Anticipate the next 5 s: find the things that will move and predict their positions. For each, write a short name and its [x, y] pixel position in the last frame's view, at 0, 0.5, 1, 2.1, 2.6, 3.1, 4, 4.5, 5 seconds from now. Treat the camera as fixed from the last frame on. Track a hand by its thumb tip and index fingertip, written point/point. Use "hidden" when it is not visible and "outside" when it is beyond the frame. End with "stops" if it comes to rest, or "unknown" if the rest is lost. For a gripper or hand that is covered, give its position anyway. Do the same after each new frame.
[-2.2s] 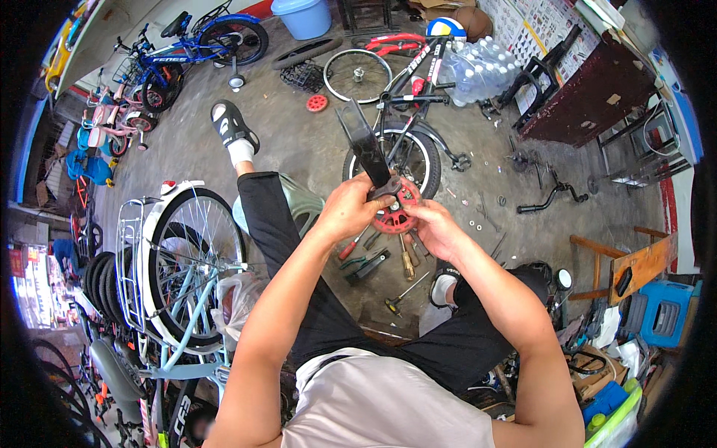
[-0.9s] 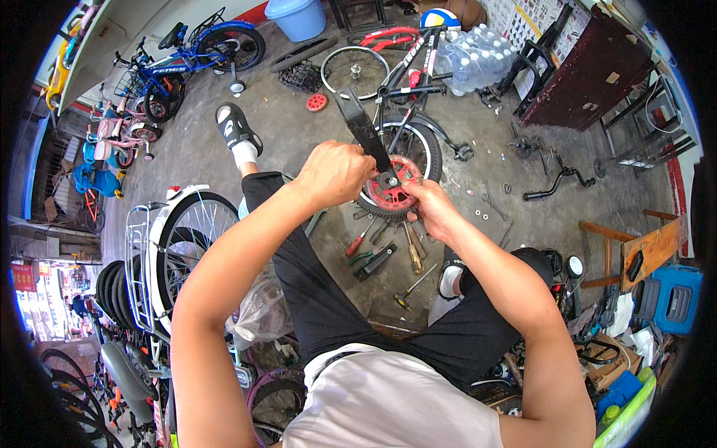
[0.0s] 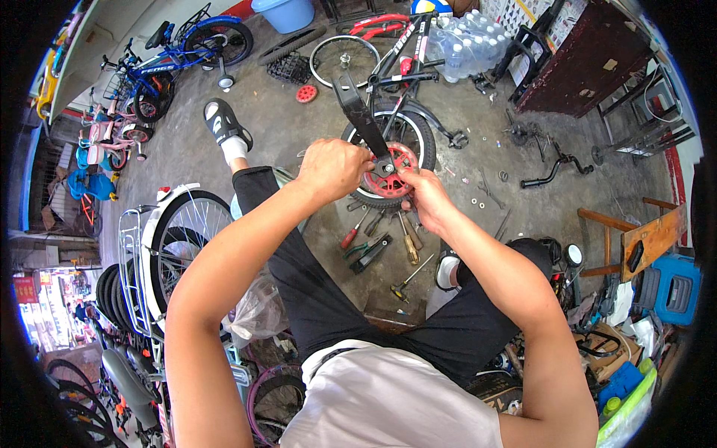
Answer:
red training wheel: [391, 170] [396, 168] [399, 167] [397, 169] [397, 169] [393, 172] [388, 224] [379, 221] [384, 211]
black metal bracket: [361, 119] [350, 192] [373, 194] [374, 223] [384, 224] [381, 191] [373, 233] [373, 257] [384, 253]
dark open-end wrench: [375, 166] [392, 199] [377, 185] [380, 177] [382, 180] [376, 189] [368, 231] [362, 231] [367, 221]
silver wrench: hidden hidden hidden hidden hidden hidden hidden [483, 182] [473, 146]
left hand: [370, 167]/[361, 164] [390, 180]/[396, 192] [365, 197]/[364, 184] [367, 184]/[369, 175] [377, 187]/[372, 183] [385, 204]/[368, 182] [384, 241]/[379, 230] [376, 235]/[371, 226] [384, 226]/[378, 215]
right hand: [400, 168]/[394, 174] [403, 169]/[396, 177] [406, 167]/[403, 173] [402, 169]/[403, 176] [403, 169]/[405, 176] [397, 172]/[401, 181] [479, 211]/[479, 202] [475, 184]/[478, 181] [473, 155]/[474, 148]

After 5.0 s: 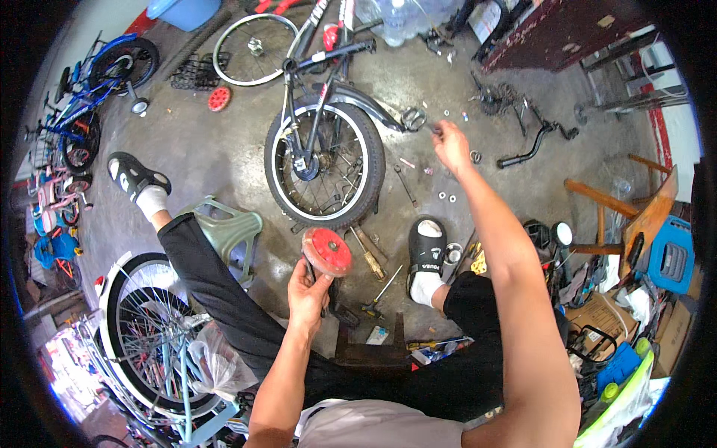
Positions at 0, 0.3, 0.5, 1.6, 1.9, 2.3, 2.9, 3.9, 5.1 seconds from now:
red training wheel: [327, 251] [312, 255] [309, 279] [289, 315] [276, 300] [304, 271] [311, 270] [322, 266] [316, 270]
black metal bracket: [338, 305] [341, 318] [341, 341] [325, 374] [307, 367] [323, 357] [324, 344] [329, 327] [303, 331]
dark open-end wrench: [309, 270] [297, 284] hidden hidden [257, 315] [300, 278] [306, 277] [294, 302] hidden
silver wrench: [432, 128] [391, 210] [328, 318] [311, 338] hidden hidden hidden hidden hidden
left hand: [330, 272]/[321, 257] [319, 284]/[306, 256] [312, 309]/[304, 284] [292, 346]/[285, 317] [296, 320]/[278, 302] [317, 301]/[288, 277] [327, 302]/[303, 265] [290, 310]/[291, 298] [273, 280]/[280, 273]
right hand: [434, 139]/[434, 129] [389, 222]/[362, 205] [346, 322]/[324, 311] [314, 337]/[291, 334] [302, 338]/[289, 293] [303, 290]/[303, 259] [318, 282]/[315, 273] [332, 260]/[329, 267] [319, 263]/[322, 278]

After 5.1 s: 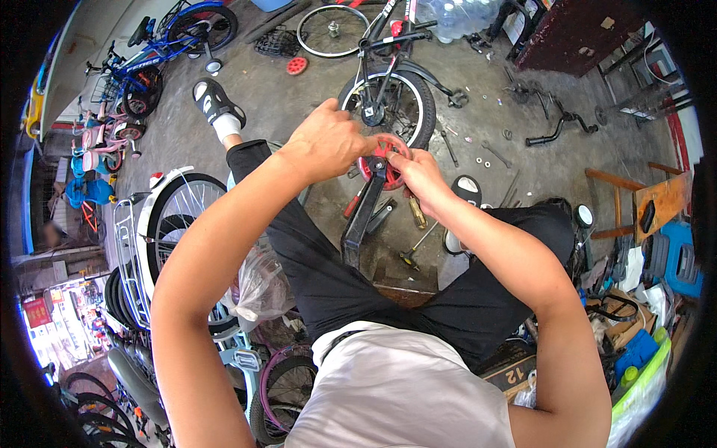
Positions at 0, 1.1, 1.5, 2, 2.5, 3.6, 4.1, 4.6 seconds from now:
red training wheel: [384, 160] [389, 149] [392, 148] [394, 144] [391, 145] [405, 128] stops
black metal bracket: [361, 218] [345, 192] [348, 188] [350, 182] [348, 181] [382, 166] stops
dark open-end wrench: hidden hidden hidden hidden hidden [400, 168] [373, 140] [379, 137]
left hand: [354, 151]/[360, 148] [351, 150]/[350, 148] [363, 145]/[361, 142] [358, 144]/[357, 143] [360, 142]/[359, 139] [395, 154]/[406, 168] [354, 160]/[360, 142] [355, 151]/[364, 131]
right hand: [389, 153]/[387, 170] [392, 143]/[391, 158] [394, 143]/[394, 157] [394, 139]/[393, 153] [394, 139]/[395, 154] [408, 126]/[413, 127] stops

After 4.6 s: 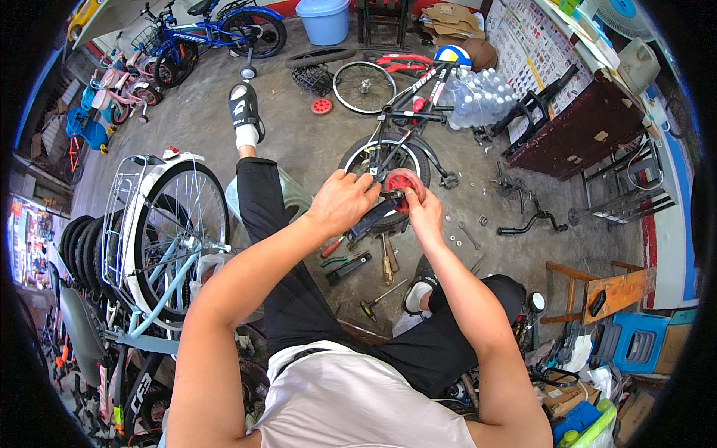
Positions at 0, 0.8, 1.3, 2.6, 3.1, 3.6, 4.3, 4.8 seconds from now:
black metal bracket: [373, 221] [365, 248] [382, 216] [379, 214] hidden hidden hidden hidden
dark open-end wrench: [387, 195] [378, 231] [371, 242] [380, 230] [374, 192] [381, 191] stops
left hand: [364, 200]/[376, 187] [383, 216]/[394, 223] [372, 219]/[382, 213] [384, 221]/[392, 229] [390, 200]/[386, 206] [392, 197]/[381, 207] [390, 198]/[380, 202] [389, 199]/[381, 196]

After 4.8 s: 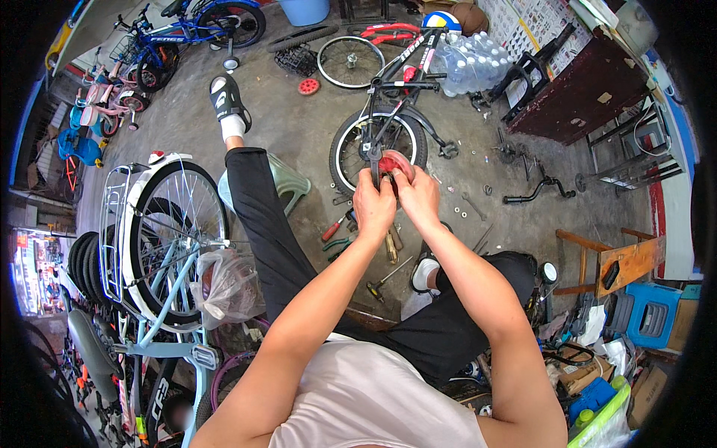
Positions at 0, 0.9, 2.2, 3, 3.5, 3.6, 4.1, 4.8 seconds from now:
red training wheel: [395, 170] [394, 172] [393, 172] [394, 171] [408, 217] [403, 220] [383, 239] [384, 242]
black metal bracket: hidden hidden hidden hidden [393, 235] [389, 239] [372, 252] [375, 250]
dark open-end wrench: [375, 170] [371, 170] [371, 176] [365, 184] [383, 219] [379, 221] [364, 240] [356, 237]
left hand: [383, 175]/[374, 173] [382, 171]/[380, 172] [379, 176]/[379, 177] [386, 182]/[385, 185] [399, 225]/[399, 230] [394, 228]/[394, 233] [375, 246]/[375, 249] [367, 241]/[368, 245]
right hand: [397, 170]/[406, 175] [397, 171]/[406, 176] [396, 172]/[405, 178] [396, 175]/[406, 177] [407, 219]/[418, 222] [403, 223]/[413, 228] [382, 242]/[391, 245] [387, 245]/[397, 241]

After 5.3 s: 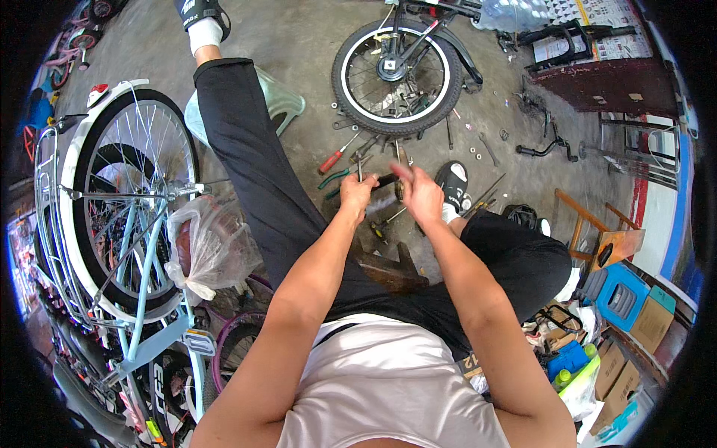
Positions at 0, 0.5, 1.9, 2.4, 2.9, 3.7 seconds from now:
red training wheel: [402, 175] [391, 173] [473, 114] [584, 140] [495, 163] [470, 143]
black metal bracket: [383, 181] [381, 198] [370, 199] stops
dark open-end wrench: [360, 168] [357, 171] [421, 121] [450, 124] [456, 124] [456, 123]
left hand: [375, 175]/[373, 179] [373, 175]/[373, 180] [452, 123]/[444, 117] [453, 142]/[444, 138] [456, 133]/[447, 129] [464, 135]/[459, 133]
right hand: [404, 180]/[412, 174] [402, 173]/[409, 163] [484, 112]/[467, 113] [590, 147]/[578, 145] [500, 166]/[493, 165] [481, 146]/[468, 143]

